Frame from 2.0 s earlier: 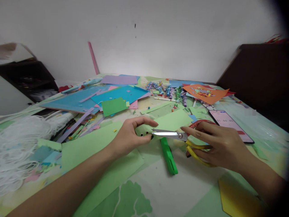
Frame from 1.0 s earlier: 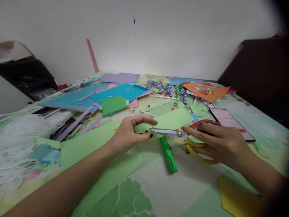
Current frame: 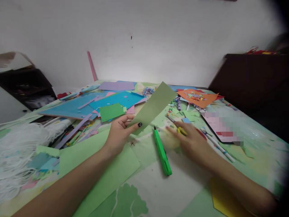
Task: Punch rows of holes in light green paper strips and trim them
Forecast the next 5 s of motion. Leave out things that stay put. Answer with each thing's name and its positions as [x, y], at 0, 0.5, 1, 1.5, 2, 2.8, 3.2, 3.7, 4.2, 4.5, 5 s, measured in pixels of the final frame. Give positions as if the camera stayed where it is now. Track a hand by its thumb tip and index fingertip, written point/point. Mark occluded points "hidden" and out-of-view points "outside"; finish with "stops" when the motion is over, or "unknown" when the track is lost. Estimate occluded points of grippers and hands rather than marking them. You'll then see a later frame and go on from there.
green and black utility knife: [162, 151] [182, 133] [192, 125] [199, 132] [182, 133] [185, 133] [186, 132] [187, 134] [188, 134] [186, 132] [184, 134]
light green paper strip with holes: [153, 107] [180, 154] [168, 167] [171, 166] [166, 159] [165, 160] [167, 161] [167, 162] [167, 161] [165, 160] [159, 155]
left hand: [143, 123]/[140, 120] [147, 135]/[152, 135] [147, 149]/[157, 140] [157, 153]/[159, 152] [176, 196]/[176, 175] [168, 182]/[166, 164] [171, 186]/[167, 167] [171, 192]/[167, 170] [171, 193]/[168, 171] [149, 142]/[152, 143] [150, 141]/[148, 140]
right hand: [181, 138]/[167, 129] [180, 137]/[174, 130] [181, 134]/[182, 128] [176, 143]/[177, 144] [157, 147]/[157, 145] [157, 146]/[157, 146] [156, 146]/[157, 147] [158, 148]/[158, 148] [158, 147]/[158, 148] [158, 147]/[158, 148] [157, 148]/[156, 150]

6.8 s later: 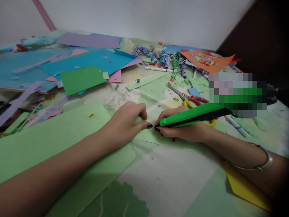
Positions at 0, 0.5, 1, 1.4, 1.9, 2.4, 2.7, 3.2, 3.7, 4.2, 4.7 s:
green and black utility knife: [212, 111] [219, 112] [203, 110] [206, 111] [213, 114] [214, 114] [215, 115] [217, 115] [199, 108] [201, 108] [203, 109]
light green paper strip with holes: [160, 137] [160, 138] [151, 133] stops
left hand: [147, 123]/[144, 121] [144, 124]/[141, 123] [144, 129]/[133, 130] [146, 128]/[132, 129] [145, 128]/[132, 130] [145, 128]/[132, 130] [145, 129]/[131, 130] [146, 129]/[131, 131] [148, 132]/[129, 143] stops
right hand: [160, 130]/[160, 133] [159, 131]/[157, 132] [154, 132]/[159, 135] [153, 133]/[158, 135] [152, 133]/[159, 136] [152, 132]/[158, 135] stops

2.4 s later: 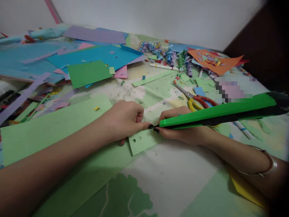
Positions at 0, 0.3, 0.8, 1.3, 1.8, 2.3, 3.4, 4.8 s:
green and black utility knife: [221, 113] [223, 114] [225, 114] [206, 106] [209, 107] [211, 107] [223, 112] [227, 110]
left hand: [150, 124]/[137, 125] [150, 125]/[136, 125] [151, 125]/[136, 126] [153, 128]/[135, 138] [152, 129]/[135, 136] [151, 129]/[135, 136] [154, 131]/[134, 146] [166, 144]/[161, 119]
right hand: [157, 129]/[163, 132] [158, 129]/[164, 133] [158, 129]/[164, 133] [158, 127]/[163, 130] [160, 127]/[166, 131] [159, 128]/[166, 131] [159, 129]/[160, 130] [166, 124]/[170, 129]

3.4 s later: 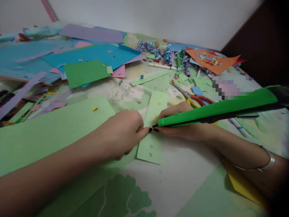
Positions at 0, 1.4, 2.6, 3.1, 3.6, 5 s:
green and black utility knife: [220, 111] [223, 109] [221, 121] [222, 123] [225, 122] [221, 113]
light green paper strip with holes: [154, 125] [155, 126] [157, 124] [156, 124] [156, 126] [152, 132]
left hand: [152, 130]/[132, 146] [164, 144]/[159, 118] [155, 151]/[153, 139] [154, 153]/[154, 140] [146, 112]/[147, 99] [149, 128]/[153, 132]
right hand: [157, 128]/[158, 129] [164, 123]/[169, 128] [164, 129]/[166, 133] stops

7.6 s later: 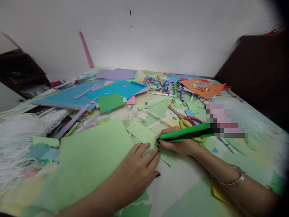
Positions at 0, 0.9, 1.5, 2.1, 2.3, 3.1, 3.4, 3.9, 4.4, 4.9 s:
green and black utility knife: [187, 133] [190, 133] [196, 133] [200, 136] [199, 136] [196, 138] [197, 139] [191, 134] [189, 130] [192, 132]
light green paper strip with holes: [150, 140] [150, 140] [150, 140] [150, 139] [150, 139] [150, 140] [150, 139] [149, 147] [152, 144] [151, 143]
left hand: [158, 172]/[160, 154] [161, 176]/[162, 156] [165, 187]/[163, 155] [165, 185]/[163, 156] [165, 185]/[163, 155] [140, 127]/[135, 122] [137, 121]/[133, 121] [127, 138]/[124, 138] [148, 155]/[154, 148] [147, 154]/[154, 149]

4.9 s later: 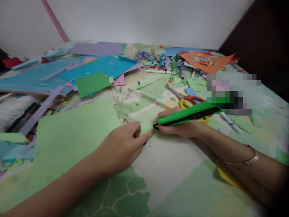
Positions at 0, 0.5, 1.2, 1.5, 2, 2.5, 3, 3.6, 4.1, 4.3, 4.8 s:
green and black utility knife: [197, 112] [200, 113] [202, 115] [202, 115] [201, 115] [200, 115] [203, 117] [202, 115] [204, 129] [201, 119] [192, 109]
light green paper strip with holes: [146, 128] [146, 128] [146, 129] [146, 129] [146, 130] [146, 130] [146, 130] [146, 129] [145, 133] [146, 136] [148, 143]
left hand: [141, 141]/[150, 135] [141, 141]/[150, 133] [147, 147]/[148, 140] [147, 147]/[151, 139] [148, 146]/[151, 139] [147, 146]/[150, 140] [147, 147]/[150, 140] [147, 147]/[150, 140] [145, 148]/[145, 138] [147, 162]/[150, 148] [150, 152]/[152, 137]

